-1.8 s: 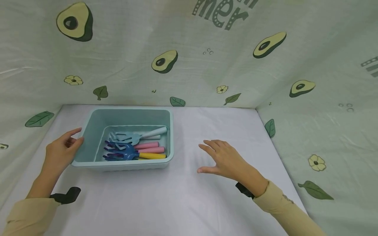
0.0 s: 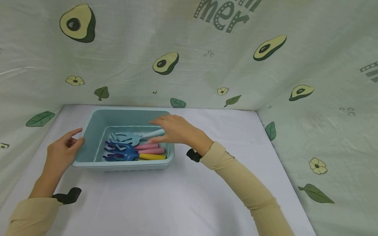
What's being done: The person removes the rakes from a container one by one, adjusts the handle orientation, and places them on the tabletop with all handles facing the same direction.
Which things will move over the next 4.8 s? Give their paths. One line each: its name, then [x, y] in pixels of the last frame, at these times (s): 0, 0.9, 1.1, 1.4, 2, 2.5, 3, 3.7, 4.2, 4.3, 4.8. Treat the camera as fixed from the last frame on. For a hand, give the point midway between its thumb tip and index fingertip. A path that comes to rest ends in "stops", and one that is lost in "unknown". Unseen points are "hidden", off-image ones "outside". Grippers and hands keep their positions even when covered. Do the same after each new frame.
light blue toy rake: [141, 137] [141, 137] [141, 137] [141, 138] [144, 136] [144, 136] [144, 136] [141, 134] [141, 130] [141, 130] [139, 124]
right hand: [149, 134] [133, 134] [136, 135] [140, 139] [145, 140] [145, 139] [144, 138] [141, 133] [140, 128] stops

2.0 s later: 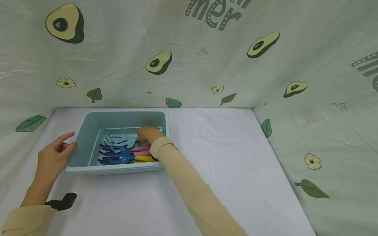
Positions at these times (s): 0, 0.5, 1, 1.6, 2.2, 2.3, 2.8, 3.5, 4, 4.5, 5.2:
light blue toy rake: [137, 138] [137, 138] [137, 138] [134, 136] [134, 132] [134, 132] [131, 126] [143, 116] [167, 120] [184, 128] [182, 144]
right hand: [140, 142] [140, 140] [139, 139] [136, 134] [134, 129] [134, 128] [134, 126] [146, 122] [170, 126] [184, 133] [182, 148]

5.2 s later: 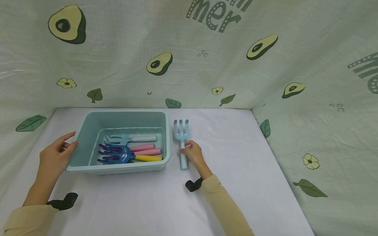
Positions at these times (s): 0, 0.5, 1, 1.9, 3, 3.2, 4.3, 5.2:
right hand: [182, 149] [177, 151] [175, 151] [175, 151] [177, 146] [178, 142] [151, 129] [124, 148]

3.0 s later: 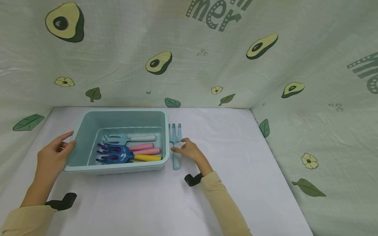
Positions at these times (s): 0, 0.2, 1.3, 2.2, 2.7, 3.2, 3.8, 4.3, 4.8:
right hand: [177, 145] [177, 142] [151, 128] [123, 148] [134, 160] [137, 160] [136, 159] [138, 164] [138, 162]

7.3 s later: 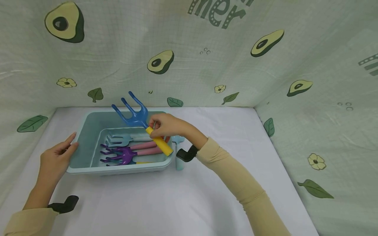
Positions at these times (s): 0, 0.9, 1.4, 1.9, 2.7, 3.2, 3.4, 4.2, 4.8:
blue rake with yellow handle: [147, 128] [182, 133] [189, 139] [192, 143] stops
right hand: [150, 134] [184, 139] [191, 145] [194, 148] [194, 150] [195, 150] [195, 150] [195, 150] [196, 145]

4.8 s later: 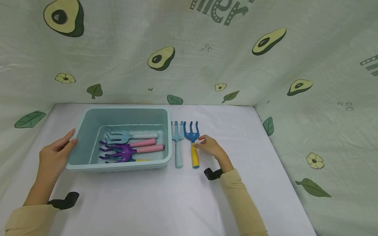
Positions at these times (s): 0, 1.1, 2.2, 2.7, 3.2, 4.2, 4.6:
right hand: [196, 143] [173, 127] [140, 129] [135, 133] [134, 136] [134, 151] [138, 156]

